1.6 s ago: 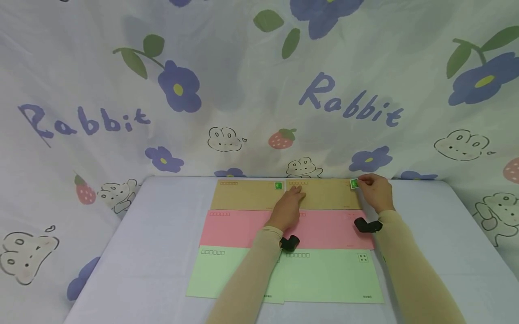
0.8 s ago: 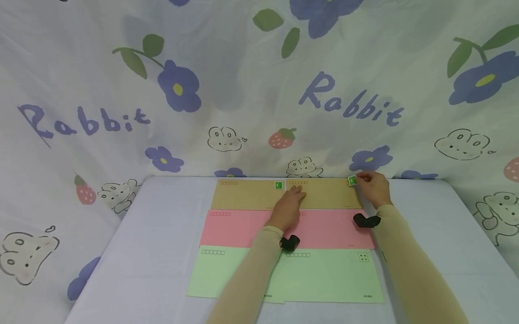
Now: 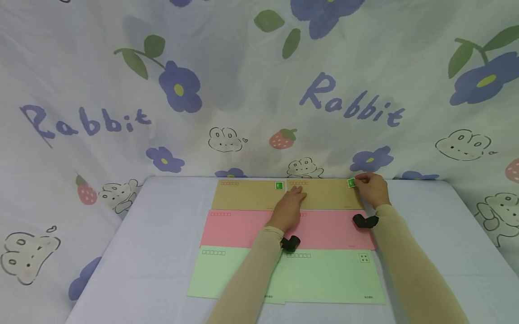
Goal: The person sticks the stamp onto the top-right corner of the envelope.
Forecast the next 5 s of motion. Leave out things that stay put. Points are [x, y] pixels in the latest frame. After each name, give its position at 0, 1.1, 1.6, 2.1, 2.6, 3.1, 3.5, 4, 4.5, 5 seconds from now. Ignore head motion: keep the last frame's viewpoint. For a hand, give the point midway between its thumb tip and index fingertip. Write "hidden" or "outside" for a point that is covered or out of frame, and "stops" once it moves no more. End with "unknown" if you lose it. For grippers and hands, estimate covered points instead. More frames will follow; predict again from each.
right hand: [349, 180] [349, 182] [347, 182] [347, 182] [348, 182] [350, 179] [352, 179] [354, 179] [357, 184] [362, 191]

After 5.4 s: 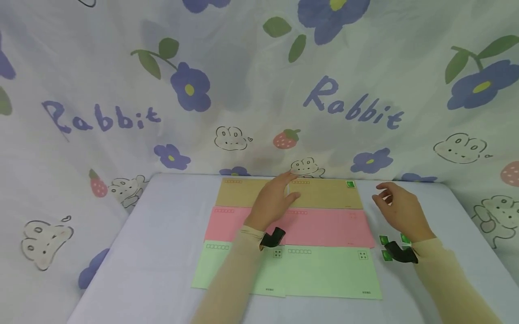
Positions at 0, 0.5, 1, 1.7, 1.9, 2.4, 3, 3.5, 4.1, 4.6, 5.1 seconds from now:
left hand: [291, 186] [270, 192] [249, 196] [232, 202] [232, 202] [233, 206] [239, 212] [237, 217] [233, 221] stops
right hand: [369, 193] [374, 203] [376, 213] [377, 223] [381, 224] [378, 230] [378, 236] [379, 241] stops

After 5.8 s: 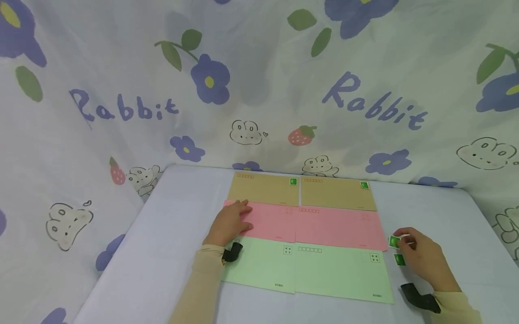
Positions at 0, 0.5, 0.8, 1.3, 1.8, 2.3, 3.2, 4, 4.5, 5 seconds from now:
green postage stamp: [394, 241] [393, 238] [385, 234] [368, 227] [358, 225] [348, 224] [332, 218] [322, 215] [316, 216] [309, 215]
right hand: [393, 239] [390, 234] [381, 230] [366, 224] [354, 221] [344, 219] [329, 215] [317, 213] [310, 212] [303, 210]

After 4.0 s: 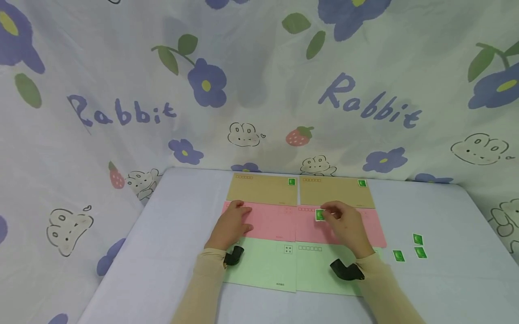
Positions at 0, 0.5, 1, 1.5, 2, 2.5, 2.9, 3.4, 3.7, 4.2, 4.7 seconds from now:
green postage stamp: [320, 214] [314, 215] [308, 214] [303, 213] [297, 211] [293, 210] stops
right hand: [316, 212] [308, 211] [302, 210] [296, 209] [291, 208] [287, 207] stops

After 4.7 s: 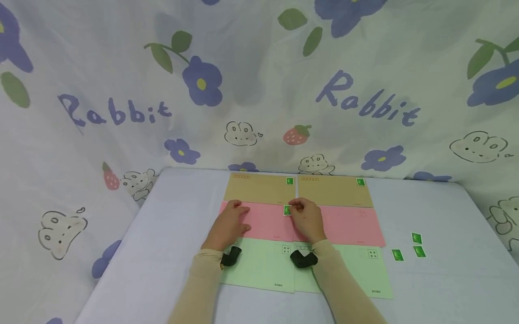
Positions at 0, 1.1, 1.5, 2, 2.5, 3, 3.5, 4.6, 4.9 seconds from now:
right hand: [281, 207] [282, 206] [282, 206] [281, 207] [281, 207] [281, 207] [281, 206] [287, 200] [288, 198]

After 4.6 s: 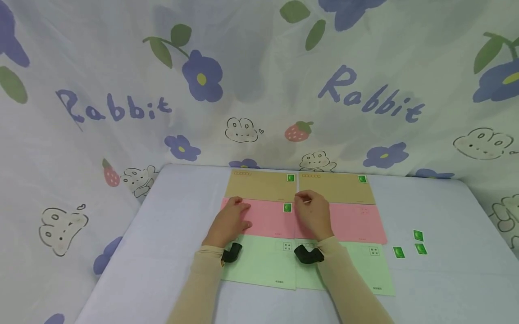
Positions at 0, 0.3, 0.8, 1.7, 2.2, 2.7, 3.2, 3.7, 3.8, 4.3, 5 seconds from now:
left hand: [241, 216] [241, 216] [240, 215] [243, 209] [247, 208] [250, 208] [255, 209] [264, 210] [265, 210] [277, 212] [292, 213]
right hand: [288, 197] [289, 195] [292, 193] [297, 189] [307, 190] [320, 193] [334, 196] [349, 202] [352, 203] [364, 207] [381, 213]

